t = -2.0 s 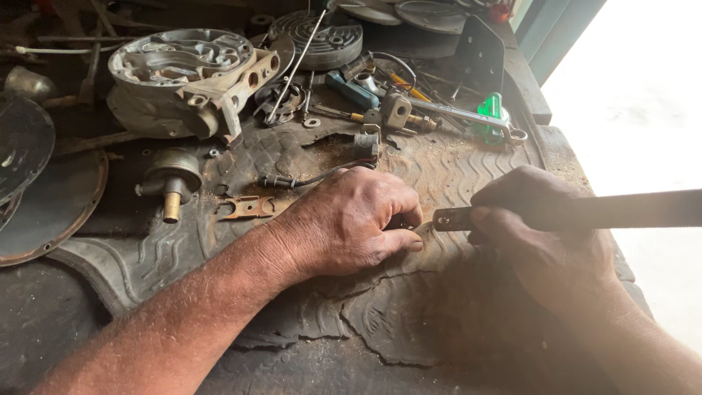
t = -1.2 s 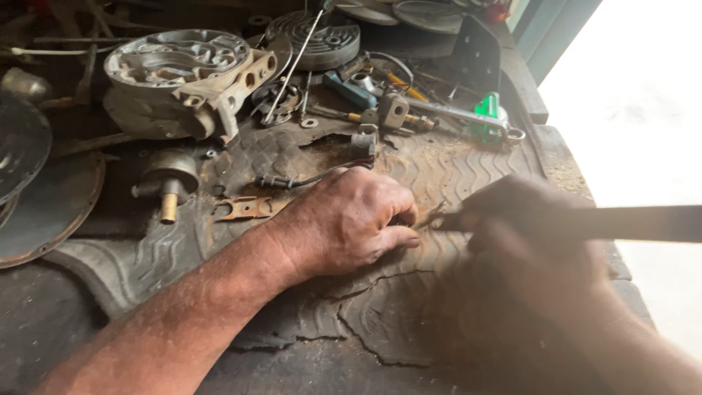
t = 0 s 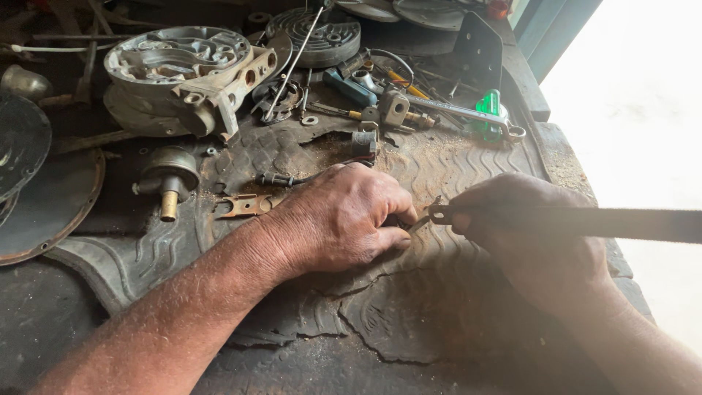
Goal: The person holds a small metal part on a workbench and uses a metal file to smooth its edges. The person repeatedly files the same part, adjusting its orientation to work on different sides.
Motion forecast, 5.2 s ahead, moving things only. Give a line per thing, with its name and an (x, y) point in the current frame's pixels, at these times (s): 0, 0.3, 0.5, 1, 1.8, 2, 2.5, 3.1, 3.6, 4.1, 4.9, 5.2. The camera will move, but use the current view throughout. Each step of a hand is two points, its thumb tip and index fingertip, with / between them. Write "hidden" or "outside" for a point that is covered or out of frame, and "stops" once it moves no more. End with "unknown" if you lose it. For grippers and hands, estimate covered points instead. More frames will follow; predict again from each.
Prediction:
long flat metal file blade: (579, 222) (576, 213) (577, 226) (572, 236) (570, 224) (573, 226) (572, 221) (573, 237) (573, 232) (569, 230) stops
left hand: (406, 243)/(404, 221) (406, 245)/(404, 222) (409, 242)/(402, 224) (405, 242)/(398, 224) (403, 236)/(405, 227) (404, 237)/(406, 228) (405, 235)/(405, 224) (418, 231)/(406, 220) (417, 230)/(400, 219) (423, 232)/(412, 221) (424, 244)/(408, 227) (422, 239)/(400, 221)
right hand: (460, 219)/(457, 210) (460, 213)/(462, 204) (448, 222)/(446, 212) (444, 232)/(438, 227) (442, 223)/(450, 212) (452, 219)/(457, 211) (447, 221)/(460, 217) (456, 230)/(460, 221) (444, 228)/(453, 219) (445, 225)/(452, 223) (446, 228)/(457, 223) (460, 233)/(462, 226)

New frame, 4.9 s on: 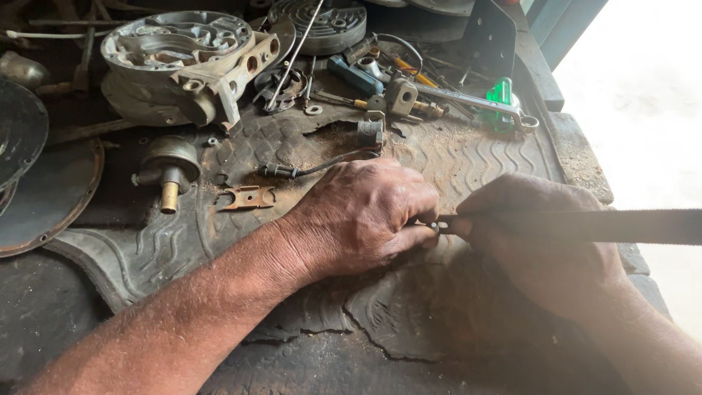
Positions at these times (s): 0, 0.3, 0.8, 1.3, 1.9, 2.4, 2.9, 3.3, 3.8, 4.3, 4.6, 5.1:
long flat metal file blade: (581, 226) (581, 228) (586, 225) (585, 237) (592, 230) (593, 223) (589, 220) (589, 219) (589, 220) (595, 216) (598, 209) (598, 219)
small metal lever part: (431, 225) (427, 221) (427, 212) (428, 213) (427, 205) (436, 217) stops
left hand: (433, 238)/(416, 220) (430, 233)/(407, 214) (423, 219)/(404, 209) (423, 223)/(409, 210) (415, 207)/(395, 210) (432, 222)/(415, 216) (431, 228)/(420, 216) (431, 226)/(417, 214) (431, 221)/(418, 212) (430, 224)/(415, 211) (429, 227)/(421, 215) (432, 226)/(422, 215)
right hand: (455, 222)/(466, 216) (469, 227)/(471, 220) (456, 223)/(467, 217) (458, 226)/(468, 216) (465, 220)/(476, 215) (460, 217)/(462, 216) (462, 214)/(470, 215) (463, 220)/(467, 212) (459, 218)/(460, 217) (462, 213)/(469, 206) (470, 205)/(467, 202) (465, 206)/(465, 203)

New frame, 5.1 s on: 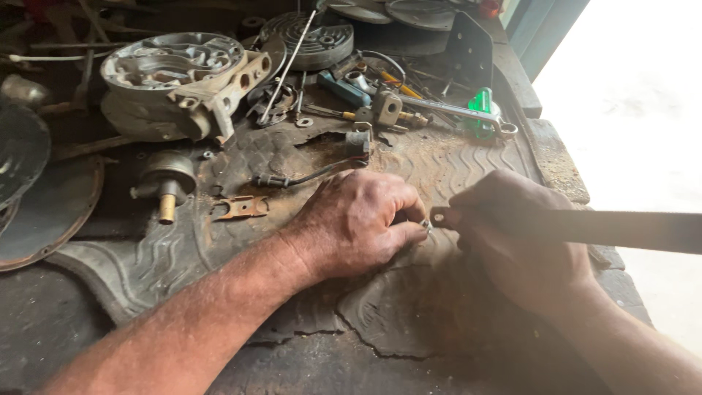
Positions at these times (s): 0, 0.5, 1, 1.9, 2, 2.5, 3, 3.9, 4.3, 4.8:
long flat metal file blade: (578, 226) (588, 226) (579, 224) (593, 217) (589, 225) (594, 231) (588, 231) (577, 246) (568, 247) (567, 246)
small metal lever part: (426, 225) (427, 227) (426, 226) (426, 226) (426, 227) (424, 225) (427, 229) (409, 229) (414, 225) (415, 223)
left hand: (422, 235)/(412, 225) (420, 236)/(413, 224) (418, 236)/(415, 213) (420, 238)/(417, 219) (421, 237)/(421, 218) (423, 235)/(417, 219) (412, 238)/(427, 223) (415, 217)/(408, 209) (413, 243)/(413, 217) (409, 249)/(413, 219)
right hand: (453, 215)/(453, 213) (454, 216)/(463, 213) (453, 223)/(458, 217) (453, 215)/(463, 212) (449, 219)/(464, 218) (450, 225)/(450, 221) (452, 219)/(457, 215) (443, 229)/(452, 223) (439, 231)/(447, 217) (450, 230)/(452, 220)

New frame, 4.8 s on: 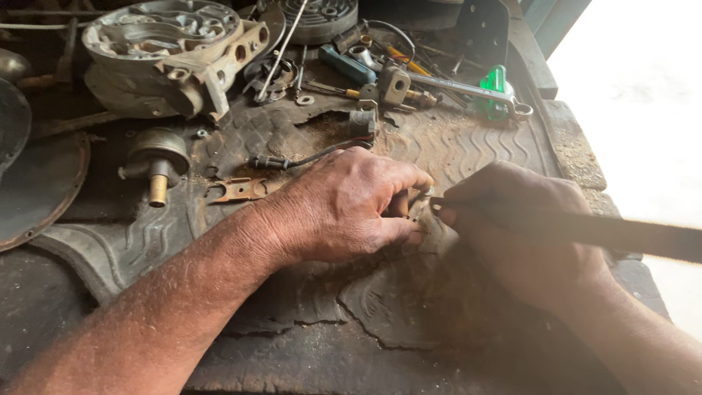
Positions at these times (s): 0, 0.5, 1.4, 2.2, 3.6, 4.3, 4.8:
long flat metal file blade: (577, 229) (571, 250) (571, 241) (575, 242) (576, 227) (567, 270) (560, 297)
left hand: (412, 233)/(416, 202) (422, 240)/(433, 207) (418, 230)/(431, 189) (420, 230)/(433, 185) (431, 242)/(438, 208) (432, 245)/(436, 196) (418, 241)/(435, 195)
right hand: (454, 213)/(456, 204) (449, 216)/(457, 206) (460, 216)/(457, 212) (456, 215)/(457, 208) (453, 217)/(449, 207) (446, 244)/(442, 234) (430, 250)/(424, 235)

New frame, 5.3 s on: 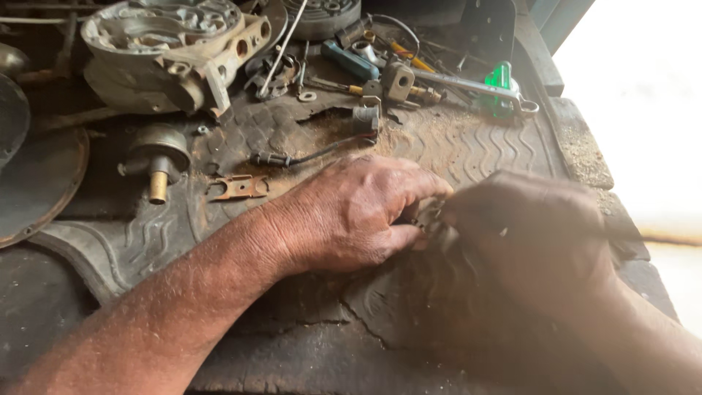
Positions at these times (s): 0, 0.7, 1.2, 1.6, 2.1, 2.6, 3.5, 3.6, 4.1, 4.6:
long flat metal file blade: (584, 230) (570, 281) (568, 274) (579, 213) (576, 256) (579, 244) (570, 263) (573, 245) (567, 269) (579, 233)
left hand: (433, 236)/(446, 195) (424, 233)/(451, 190) (417, 232)/(441, 191) (428, 238)/(451, 192) (434, 249)/(438, 201) (430, 242)/(444, 198) (441, 243)/(446, 193) (441, 243)/(444, 198) (431, 234)/(447, 189) (430, 228)/(438, 187)
right hand: (456, 222)/(454, 215) (435, 227)/(435, 228) (449, 243)/(443, 225) (462, 212)/(462, 209) (447, 226)/(451, 220) (459, 209)/(460, 209) (435, 245)/(428, 232) (441, 201)/(441, 202) (444, 240)/(444, 227) (464, 213)/(466, 207)

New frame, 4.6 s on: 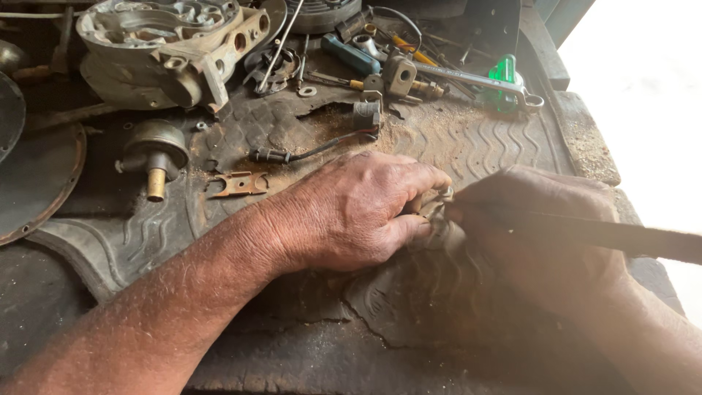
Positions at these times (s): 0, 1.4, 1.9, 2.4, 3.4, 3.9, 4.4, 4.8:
long flat metal file blade: (584, 233) (579, 247) (567, 268) (575, 265) (687, 76) (629, 122) (622, 84) (650, 87)
small metal lever part: (433, 205) (432, 212) (432, 204) (434, 202) (428, 210) (408, 211) (405, 197) (426, 214)
left hand: (431, 228)/(439, 186) (426, 226)/(454, 197) (423, 216)/(453, 175) (425, 217)/(454, 163) (414, 204)/(428, 186) (384, 199)/(402, 183) (383, 216)/(390, 183) (394, 218)/(401, 209)
right hand: (465, 212)/(467, 206) (459, 214)/(461, 204) (447, 225)/(448, 219) (446, 228)/(444, 219) (485, 83)/(471, 84) (470, 123)/(484, 159) (446, 128)/(480, 79) (472, 97)/(494, 48)

